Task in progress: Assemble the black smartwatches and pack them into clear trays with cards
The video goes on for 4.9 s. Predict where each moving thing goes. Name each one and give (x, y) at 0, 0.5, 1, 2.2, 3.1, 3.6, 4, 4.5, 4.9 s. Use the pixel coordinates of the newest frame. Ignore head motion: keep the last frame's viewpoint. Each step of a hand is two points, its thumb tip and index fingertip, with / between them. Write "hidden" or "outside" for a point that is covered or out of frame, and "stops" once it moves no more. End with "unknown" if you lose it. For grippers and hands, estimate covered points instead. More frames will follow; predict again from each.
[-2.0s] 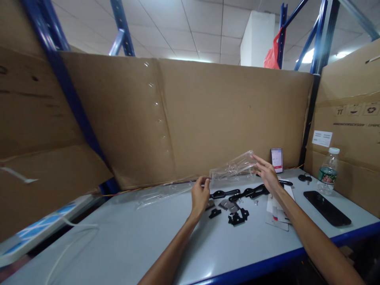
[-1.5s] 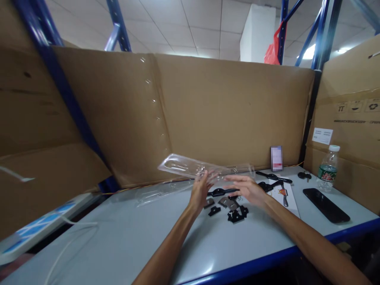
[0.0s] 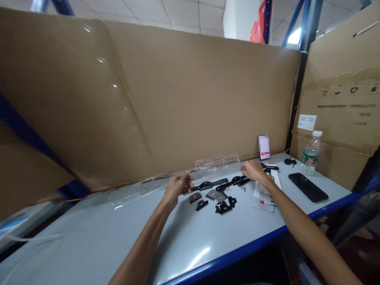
black two-handled watch-shaped body: (235, 181) (235, 181) (231, 172) (188, 179) (193, 177) (196, 177) (195, 176) (200, 178) (185, 180)
gray metal plate: (220, 196) (220, 196) (220, 196) (221, 195) (221, 170) (213, 176) (213, 176) (215, 177) (206, 178)
left hand: (194, 171)/(192, 180) (191, 169)/(192, 176) (184, 168)/(187, 173) (198, 170)/(203, 178) (208, 172)/(207, 182) (211, 172)/(212, 187) (218, 176)/(216, 185) (221, 179)/(217, 187) (213, 175)/(209, 182)
right hand: (244, 172)/(241, 171) (247, 181)/(243, 177) (241, 174)/(241, 173) (225, 200)/(221, 193) (222, 172)/(227, 173) (213, 177)/(222, 180) (214, 175)/(219, 179) (214, 176)/(220, 180) (234, 192)/(228, 191)

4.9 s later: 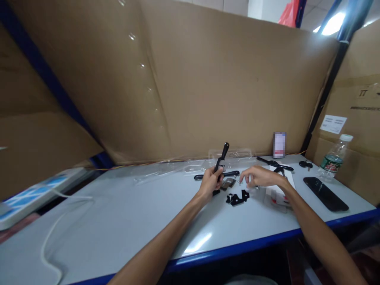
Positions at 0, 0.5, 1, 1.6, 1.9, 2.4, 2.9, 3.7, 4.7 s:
black two-handled watch-shaped body: (219, 167) (220, 168) (222, 170) (231, 182) (230, 180) (230, 179) (229, 174) (229, 172) (226, 167)
gray metal plate: (221, 168) (223, 166) (225, 168) (234, 182) (234, 180) hidden hidden hidden hidden
small black cover plate: (245, 195) (249, 197) (247, 179) (239, 175) (239, 173) (235, 178) (232, 175) (232, 173) (228, 167)
left hand: (228, 166)/(223, 172) (226, 168)/(223, 172) (228, 171)/(225, 175) (241, 184)/(231, 187) (241, 183)/(231, 186) (240, 181)/(232, 185) (238, 174)/(230, 182) (237, 174)/(232, 180) (233, 170)/(229, 176)
right hand: (247, 186)/(241, 184) (252, 198)/(248, 194) (246, 182)/(249, 179) (239, 172)/(239, 171) (239, 170)/(240, 168) (233, 176)/(237, 175) (232, 173)/(236, 177) (231, 170)/(237, 177) (239, 170)/(240, 175)

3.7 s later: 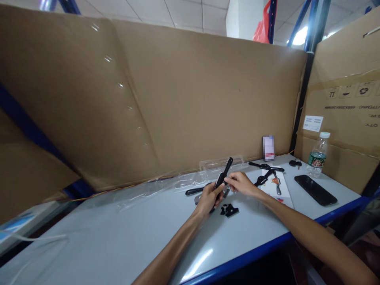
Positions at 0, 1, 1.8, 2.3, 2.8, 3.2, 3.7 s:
small silver screw: hidden (232, 189) (231, 182) (230, 176) (227, 178) (223, 182) hidden
right hand: (223, 178)/(230, 186) (231, 178)/(233, 182) (231, 183)/(232, 186) (228, 173)/(231, 172) (228, 175)/(229, 174) (224, 182)/(225, 181) unknown

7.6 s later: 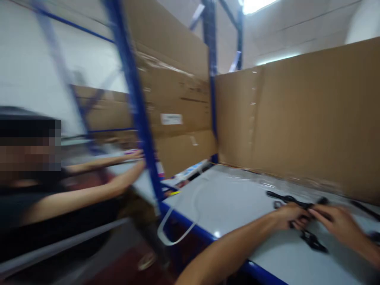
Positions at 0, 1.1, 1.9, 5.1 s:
black two-handled watch-shaped body: (308, 210) (313, 212) (314, 197) (306, 196)
small black cover plate: hidden hidden (316, 199) (308, 197)
left hand: (317, 221)/(307, 219) (322, 220)/(315, 222) (325, 204)/(312, 208) unknown
right hand: (308, 209)/(307, 216) (314, 211)/(319, 217) (319, 199)/(323, 209) (312, 200)/(312, 198)

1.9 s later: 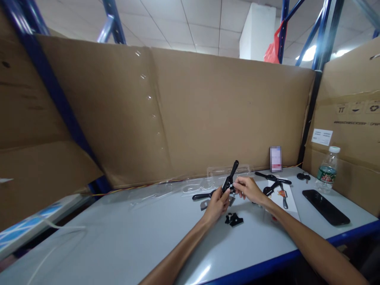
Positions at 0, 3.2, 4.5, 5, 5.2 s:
right hand: (232, 184)/(236, 190) (228, 187)/(228, 185) (228, 186)/(231, 188) stops

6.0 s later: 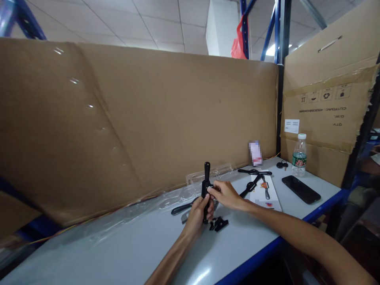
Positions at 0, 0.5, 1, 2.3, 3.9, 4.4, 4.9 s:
black two-handled watch-shaped body: (206, 188) (210, 187) (214, 183) (225, 166) (267, 174) (266, 176) (271, 180)
small black cover plate: (208, 188) (212, 187) (216, 183) (225, 166) hidden hidden hidden
left hand: (213, 193)/(211, 202) (214, 193)/(212, 200) (214, 192)/(217, 201) (207, 189)/(212, 195) (199, 187)/(201, 195) stops
right hand: (208, 189)/(213, 196) (210, 189)/(215, 191) (211, 183)/(218, 187) (226, 162)/(229, 168) (269, 174)/(272, 174) (264, 173)/(266, 175) (267, 176)/(268, 175)

